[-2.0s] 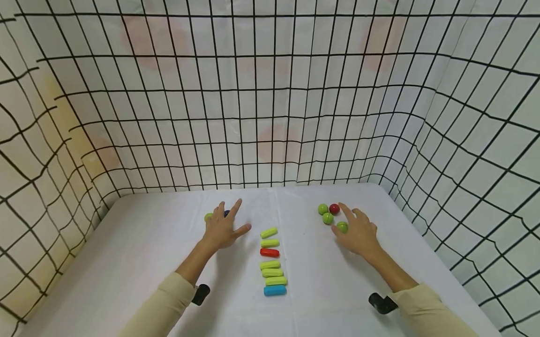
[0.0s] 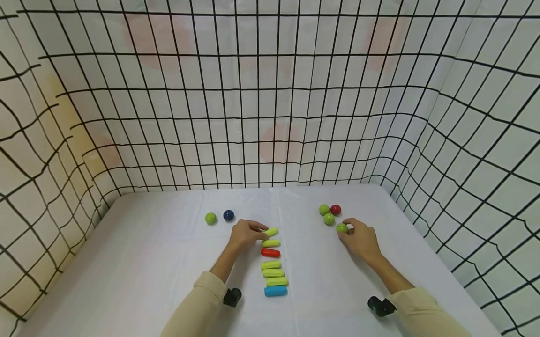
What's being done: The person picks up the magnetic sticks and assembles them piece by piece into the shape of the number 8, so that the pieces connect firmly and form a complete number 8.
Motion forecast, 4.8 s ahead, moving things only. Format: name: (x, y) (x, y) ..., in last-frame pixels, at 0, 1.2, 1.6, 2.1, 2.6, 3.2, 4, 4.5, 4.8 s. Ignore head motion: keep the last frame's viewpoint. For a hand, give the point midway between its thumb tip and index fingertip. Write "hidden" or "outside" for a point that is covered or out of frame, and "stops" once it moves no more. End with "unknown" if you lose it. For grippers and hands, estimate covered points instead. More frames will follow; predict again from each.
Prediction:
green magnetic ball: (342, 228) (307, 226) (294, 225) (285, 223) stops
left hand: (271, 233) (269, 233) (269, 228) (267, 227) (267, 226) (267, 225) (267, 223) (259, 220) (244, 214)
right hand: (345, 229) (311, 227) (297, 225) (288, 224) stops

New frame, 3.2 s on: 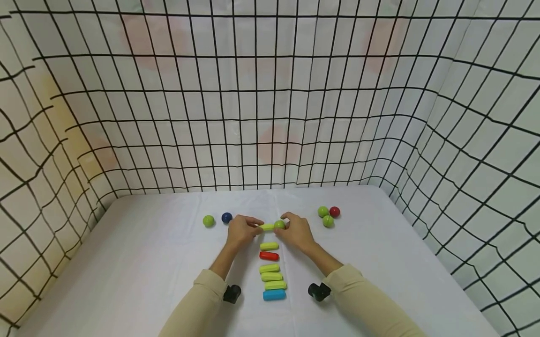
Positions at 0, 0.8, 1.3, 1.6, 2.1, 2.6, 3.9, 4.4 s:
dark blue magnetic ball: (227, 218) (227, 218) (227, 218) (227, 218) (227, 218) (227, 217) (246, 226) (249, 226)
left hand: (266, 227) (265, 226) (257, 222) (242, 216) (232, 214) (234, 216) (252, 226) (257, 227)

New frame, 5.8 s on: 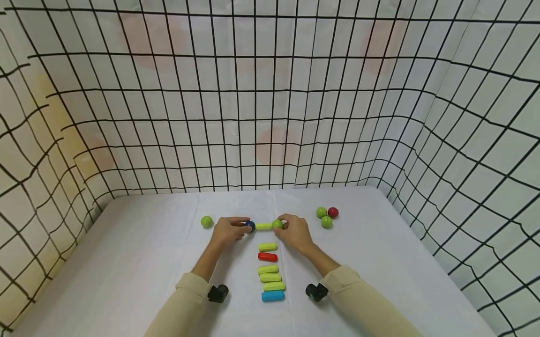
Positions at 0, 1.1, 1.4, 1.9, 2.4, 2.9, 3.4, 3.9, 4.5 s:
lime-yellow magnetic stick: (267, 247) (267, 247) (267, 247) (267, 247) (268, 247) (267, 247) (267, 246) (262, 238) (258, 233)
right hand: (280, 225) (280, 220) (279, 219) (272, 238) (273, 247) (271, 247) (270, 246) (266, 238) (261, 233)

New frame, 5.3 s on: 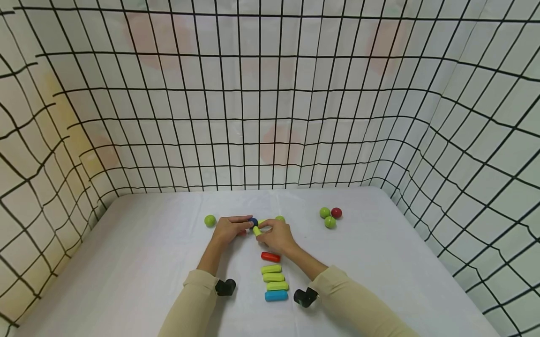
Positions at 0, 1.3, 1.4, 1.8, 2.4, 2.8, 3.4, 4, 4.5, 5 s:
left hand: (256, 220) (256, 220) (256, 220) (256, 220) (256, 220) (256, 220) (255, 220) (255, 220) (252, 218) (227, 209)
right hand: (261, 232) (264, 223) (266, 219) (266, 217) (261, 222) stops

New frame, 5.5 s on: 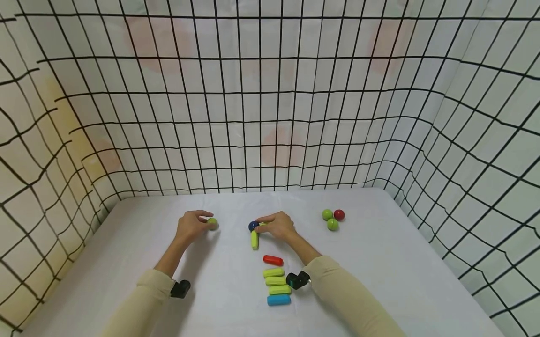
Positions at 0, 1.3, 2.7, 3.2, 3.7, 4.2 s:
green magnetic ball: (212, 224) (247, 252) (254, 248) stops
left hand: (218, 221) (250, 251) (258, 247) (259, 244) stops
right hand: (260, 224) (259, 224) (259, 222) (259, 220) (261, 217) (266, 211)

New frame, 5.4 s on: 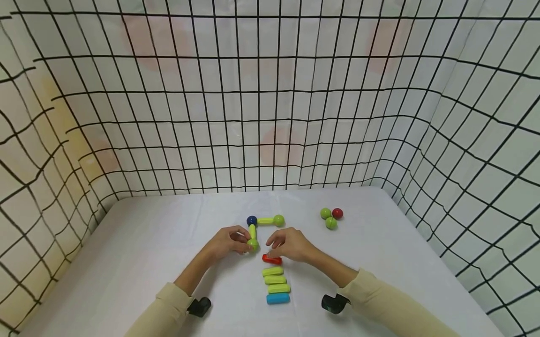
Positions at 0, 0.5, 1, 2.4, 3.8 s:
red magnetic stick: (272, 259) (271, 258) (270, 259) (268, 243) (267, 243)
right hand: (271, 249) (273, 258) (274, 260) (272, 244) (271, 244)

